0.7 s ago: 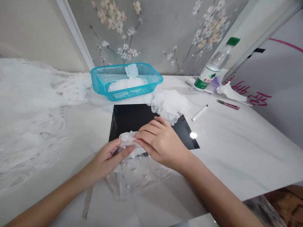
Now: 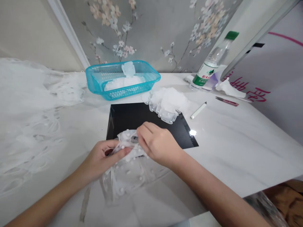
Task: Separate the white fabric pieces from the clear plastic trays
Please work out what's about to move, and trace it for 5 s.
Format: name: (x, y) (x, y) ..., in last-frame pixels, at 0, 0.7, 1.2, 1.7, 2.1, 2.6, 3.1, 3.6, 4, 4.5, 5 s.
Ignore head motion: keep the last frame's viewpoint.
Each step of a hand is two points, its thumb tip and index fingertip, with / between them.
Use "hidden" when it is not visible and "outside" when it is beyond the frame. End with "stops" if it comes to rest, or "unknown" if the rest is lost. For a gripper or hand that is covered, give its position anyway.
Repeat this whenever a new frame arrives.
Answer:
sheer white die-cut fabric sheet: (130, 165) (135, 160) (134, 151) (137, 143) (129, 144) (125, 142) (140, 146) (134, 143) (131, 138) (127, 137) (127, 135)
white fabric piece: hidden hidden hidden hidden hidden (121, 132) (196, 101) (173, 105) hidden hidden hidden
left hand: (130, 150)/(127, 156) (123, 141)/(123, 143) (119, 134)/(121, 137) (130, 157)/(130, 150) (128, 146)/(128, 146) (127, 149)/(129, 146) (131, 156)/(131, 163) (122, 154)/(128, 137) (125, 156)/(128, 137) (124, 146)/(122, 148) (123, 145)/(121, 147)
right hand: (139, 134)/(140, 140) (176, 109)/(174, 108) (146, 124)/(148, 131) (152, 116)/(154, 127) (131, 148)/(137, 134) (133, 144)/(131, 131) (208, 93)/(200, 103) (173, 106)/(173, 104) (136, 131)/(139, 134) (121, 152)/(124, 139) (124, 148)/(125, 136)

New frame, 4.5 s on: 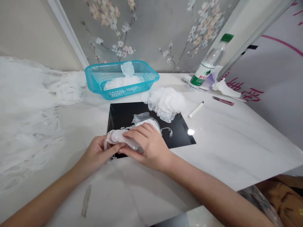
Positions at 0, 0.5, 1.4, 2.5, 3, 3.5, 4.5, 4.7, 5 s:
sheer white die-cut fabric sheet: (127, 135) (127, 133) (132, 131) (133, 135) (131, 138) (129, 141) (129, 151) (130, 149) (134, 144)
white fabric piece: hidden hidden hidden hidden hidden hidden (134, 135) (178, 100) (181, 99)
left hand: (124, 144)/(122, 146) (122, 143)/(120, 145) (122, 146)/(118, 153) (123, 147)/(124, 154) unknown
right hand: (121, 149)/(123, 137) (124, 145)/(125, 134) (131, 144)/(129, 148) (145, 132)/(145, 136) unknown

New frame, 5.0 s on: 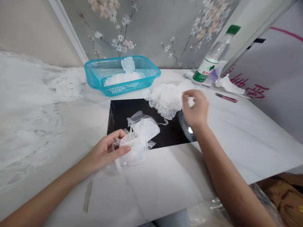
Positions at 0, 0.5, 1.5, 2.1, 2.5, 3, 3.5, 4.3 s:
sheer white die-cut fabric sheet: (135, 141) (130, 139) (131, 130) (140, 133) (135, 134) (131, 132) (136, 128) (117, 139)
white fabric piece: hidden hidden (124, 134) (185, 99) hidden hidden hidden hidden
left hand: (131, 146)/(123, 148) (122, 136)/(118, 131) (130, 146)/(130, 152) (129, 143)/(125, 154) (117, 136)/(112, 146) (103, 125)/(102, 134) (117, 141)/(119, 149) (111, 128)/(119, 133)
right hand: (188, 96)/(186, 97) (134, 137)/(138, 136) (126, 147)/(128, 141) (200, 91)/(195, 98) (219, 93)/(213, 96) (149, 123)/(149, 113) (153, 114)/(163, 110) (127, 149)/(119, 143)

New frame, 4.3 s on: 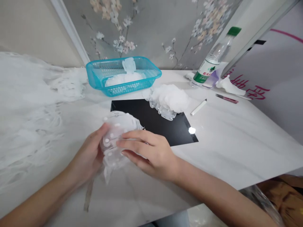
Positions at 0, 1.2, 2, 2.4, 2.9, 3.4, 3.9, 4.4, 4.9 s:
sheer white die-cut fabric sheet: (118, 139) (127, 150) (126, 142) (124, 142) (116, 143) (117, 141) (119, 142) (123, 144) (126, 143)
white fabric piece: hidden hidden hidden hidden hidden hidden (120, 124) (126, 129) (126, 129)
left hand: (113, 127)/(120, 132) (132, 148)/(134, 143) (127, 142)/(128, 140) (121, 135)/(121, 148) (111, 123)/(110, 131) (116, 128)/(112, 134) (123, 134)/(123, 130) (128, 142)/(130, 131) (129, 144)/(131, 132)
right hand: (128, 149)/(120, 143) (134, 137)/(132, 140) (126, 154)/(127, 134) (130, 151)/(121, 149) (125, 168)/(119, 171) (145, 129)/(137, 131) (133, 142)/(129, 138) (131, 144)/(129, 136) (133, 144)/(126, 140)

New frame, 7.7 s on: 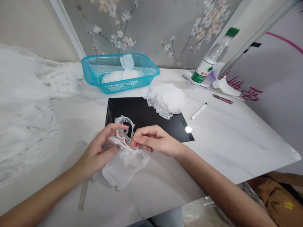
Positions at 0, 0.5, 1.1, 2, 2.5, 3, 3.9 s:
sheer white die-cut fabric sheet: (123, 158) (123, 155) (124, 155) (133, 144) (130, 151) (130, 143) (126, 143)
white fabric piece: hidden hidden hidden hidden (135, 137) (206, 97) hidden
white fabric piece: hidden hidden hidden hidden hidden (143, 139) (137, 145)
left hand: (120, 144)/(125, 130) (117, 144)/(129, 132) (125, 143)/(126, 145) (127, 152)/(128, 154) (122, 143)/(120, 152) (128, 151)/(116, 162) (120, 140)/(119, 121)
right hand: (133, 140)/(133, 149) (130, 142)/(132, 142) (132, 138)/(135, 140) (145, 121)/(143, 122) (135, 135)/(132, 140) (205, 95)/(206, 98) (140, 134)/(139, 136)

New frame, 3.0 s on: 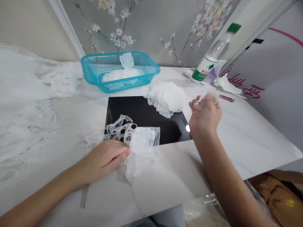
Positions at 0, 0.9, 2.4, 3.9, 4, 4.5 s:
sheer white die-cut fabric sheet: (130, 142) (126, 142) hidden (88, 129) stops
white fabric piece: (143, 139) (137, 144) (215, 93) (172, 106) (165, 110) (161, 113)
left hand: (128, 150)/(116, 162) (120, 139)/(119, 120) unknown
right hand: (205, 93)/(206, 97) (140, 133)/(139, 135) (222, 90)/(219, 90) (179, 97)/(176, 98) (172, 99)/(171, 100) (166, 102)/(167, 100)

